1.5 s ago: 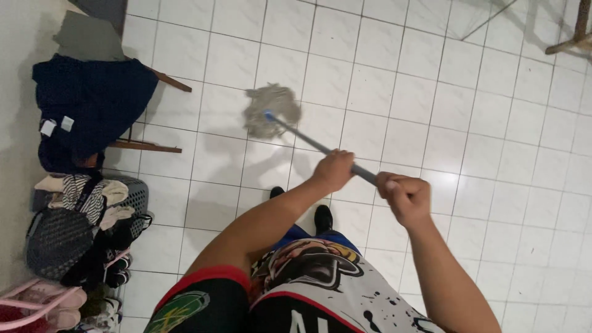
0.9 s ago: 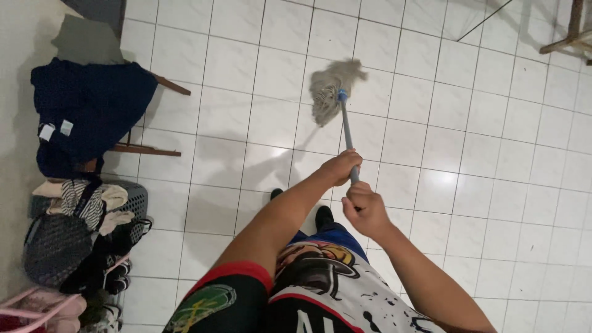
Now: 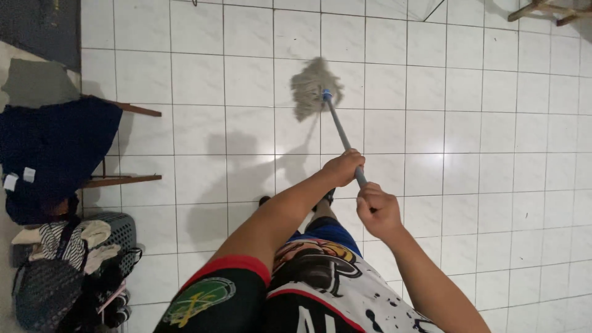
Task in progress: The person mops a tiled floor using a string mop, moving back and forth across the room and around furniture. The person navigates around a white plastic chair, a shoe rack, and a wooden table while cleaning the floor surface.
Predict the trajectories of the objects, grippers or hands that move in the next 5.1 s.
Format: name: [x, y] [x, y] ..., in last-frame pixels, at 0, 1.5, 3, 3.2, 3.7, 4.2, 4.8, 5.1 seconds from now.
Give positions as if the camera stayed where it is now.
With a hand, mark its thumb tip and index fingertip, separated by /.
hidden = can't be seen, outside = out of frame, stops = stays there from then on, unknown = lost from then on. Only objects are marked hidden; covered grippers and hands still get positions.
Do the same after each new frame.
grey string mop with blue collar: [339, 126] [355, 92] [357, 99] [358, 97] [354, 97] [346, 91] [348, 104] [325, 113]
left hand: [359, 175]/[358, 168] [382, 129]/[378, 122] [383, 143]/[380, 142] [386, 143]/[383, 143] [380, 143]/[379, 141] [372, 137]/[370, 132] [376, 140]/[374, 138] [358, 143]/[354, 136]
right hand: [360, 194]/[370, 216] [448, 128]/[451, 147] [450, 145]/[448, 167] [453, 144]/[452, 168] [448, 144]/[448, 166] [435, 142]/[434, 159] [456, 140]/[449, 159] [430, 144]/[430, 160]

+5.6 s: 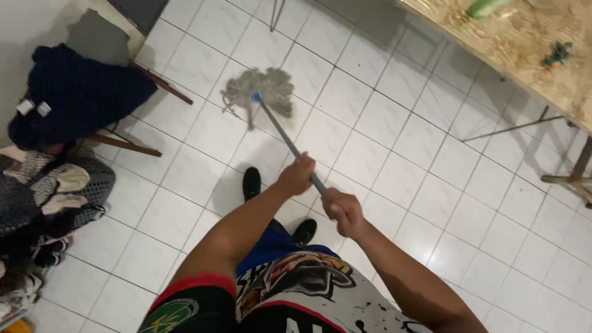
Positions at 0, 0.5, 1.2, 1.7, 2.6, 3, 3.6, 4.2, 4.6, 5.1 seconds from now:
grey string mop with blue collar: [278, 128] [261, 109] [255, 69] [284, 82] [273, 61] [285, 68] [305, 107] [325, 114] [338, 122] [349, 154]
left hand: [312, 178]/[312, 170] [293, 161]/[293, 153] [279, 136]/[281, 127] [284, 151]/[292, 143] [270, 117]/[272, 114] [266, 125]/[273, 121] [290, 162]/[293, 152] [305, 165]/[313, 160] [312, 173]/[323, 165] [328, 211]/[333, 202]
right hand: [330, 205]/[333, 223] [294, 172]/[297, 194] [265, 136]/[267, 159] [265, 139]/[261, 161] [264, 101]/[252, 120] [262, 106]/[247, 120] [292, 155]/[276, 164] [315, 174]/[308, 183] [327, 181]/[314, 187] [348, 226]/[332, 235]

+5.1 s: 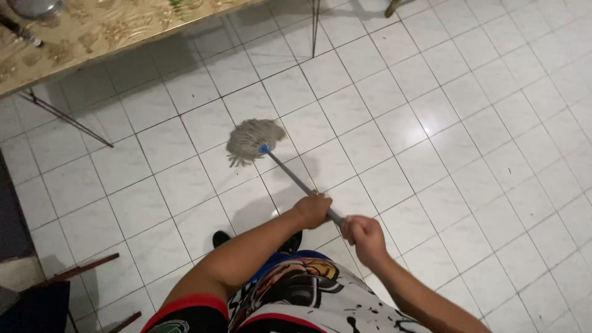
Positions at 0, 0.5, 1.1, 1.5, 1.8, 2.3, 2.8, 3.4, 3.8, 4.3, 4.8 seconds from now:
grey string mop with blue collar: [290, 174] [272, 140] [268, 118] [273, 131] [255, 105] [237, 99] [233, 104] [234, 93] [239, 79] [242, 91] [252, 95]
left hand: [328, 216]/[323, 207] [303, 182]/[304, 170] [291, 171]/[292, 158] [300, 185]/[299, 177] [283, 150]/[283, 142] [255, 164]/[255, 163] [250, 166]/[253, 164] [262, 153]/[254, 147] [260, 136]/[256, 132] [260, 147]/[256, 141] [271, 143]/[271, 140]
right hand: [346, 218]/[345, 238] [320, 185]/[319, 197] [296, 168]/[295, 183] [307, 174]/[302, 194] [281, 130]/[278, 149] [231, 149]/[235, 160] [232, 137]/[232, 159] [247, 139]/[243, 156] [247, 122]/[246, 137] [246, 135]/[247, 153] [258, 130]/[262, 147]

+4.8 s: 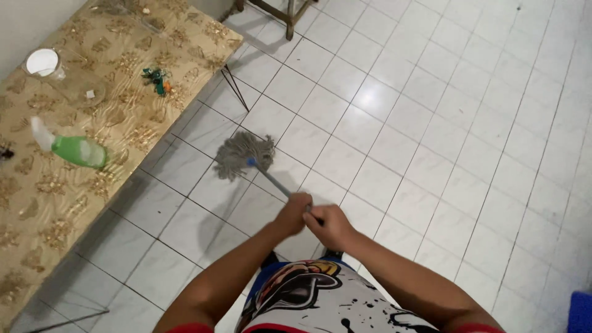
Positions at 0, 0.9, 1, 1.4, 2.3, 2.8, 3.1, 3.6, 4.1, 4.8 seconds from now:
grey string mop with blue collar: [273, 180] [336, 169] [329, 163] [354, 172] [351, 116] [363, 104] [358, 92] [390, 110] [379, 106] [373, 134]
left hand: [308, 210]/[308, 207] [370, 201]/[368, 199] [358, 196]/[358, 194] [384, 207]/[383, 204] [379, 157]/[375, 156] [396, 146]/[392, 148] [385, 136]/[384, 133] [426, 150]/[423, 149] [409, 140]/[407, 136] [409, 164]/[405, 162]
right hand: [305, 213]/[319, 228] [378, 206]/[391, 217] [370, 201]/[382, 212] [398, 210]/[411, 226] [384, 150]/[393, 166] [399, 143]/[408, 158] [397, 126]/[404, 138] [448, 140]/[460, 152] [427, 131]/[440, 140] [426, 159]/[440, 168]

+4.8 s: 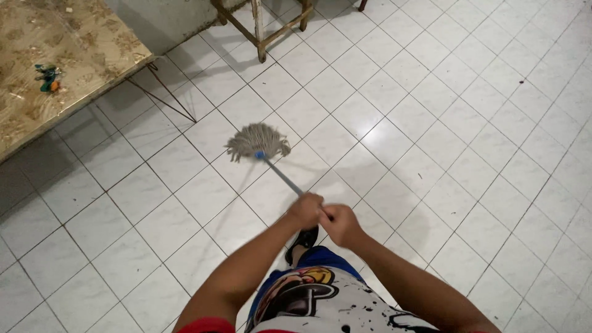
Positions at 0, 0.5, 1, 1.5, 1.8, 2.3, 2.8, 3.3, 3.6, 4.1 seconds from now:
grey string mop with blue collar: [282, 176] [288, 181] [293, 187] [327, 204] [311, 191] [325, 203] [319, 203] [282, 173] [303, 211] [307, 207]
left hand: [322, 213]/[319, 210] [325, 207]/[322, 207] [326, 222]/[324, 213] [361, 238]/[359, 238] [339, 219]/[341, 216] [352, 227]/[351, 226] [349, 236]/[346, 230] [321, 204]/[317, 197] [345, 243]/[339, 245] [351, 244]/[349, 242]
right hand: [321, 214]/[332, 227] [325, 209]/[330, 226] [328, 233]/[332, 239] [378, 256]/[385, 267] [355, 234]/[362, 243] [365, 245]/[370, 253] [360, 258]/[367, 269] [317, 235]/[317, 233] [345, 273]/[348, 282] [357, 274]/[363, 280]

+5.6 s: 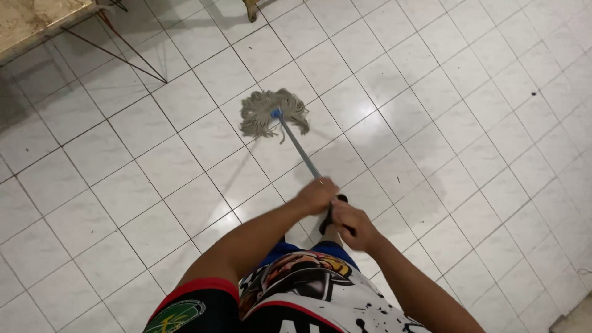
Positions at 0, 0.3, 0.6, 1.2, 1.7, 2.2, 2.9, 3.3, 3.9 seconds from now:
grey string mop with blue collar: [299, 147] [282, 120] [310, 149] [300, 129] [292, 122] [313, 139] [332, 110] [320, 55] [350, 39]
left hand: [335, 199]/[331, 195] [315, 178]/[312, 169] [343, 202]/[340, 199] [330, 179]/[325, 174] [316, 174]/[314, 164] [338, 187]/[336, 179] [364, 163]/[360, 159] [353, 109]/[346, 106] [392, 87]/[387, 87]
right hand: [338, 221]/[337, 229] [318, 193]/[322, 199] [359, 224]/[360, 228] [341, 197]/[342, 204] [327, 196]/[330, 198] [358, 204]/[357, 210] [394, 176]/[390, 179] [368, 114]/[362, 115] [434, 61]/[422, 83]

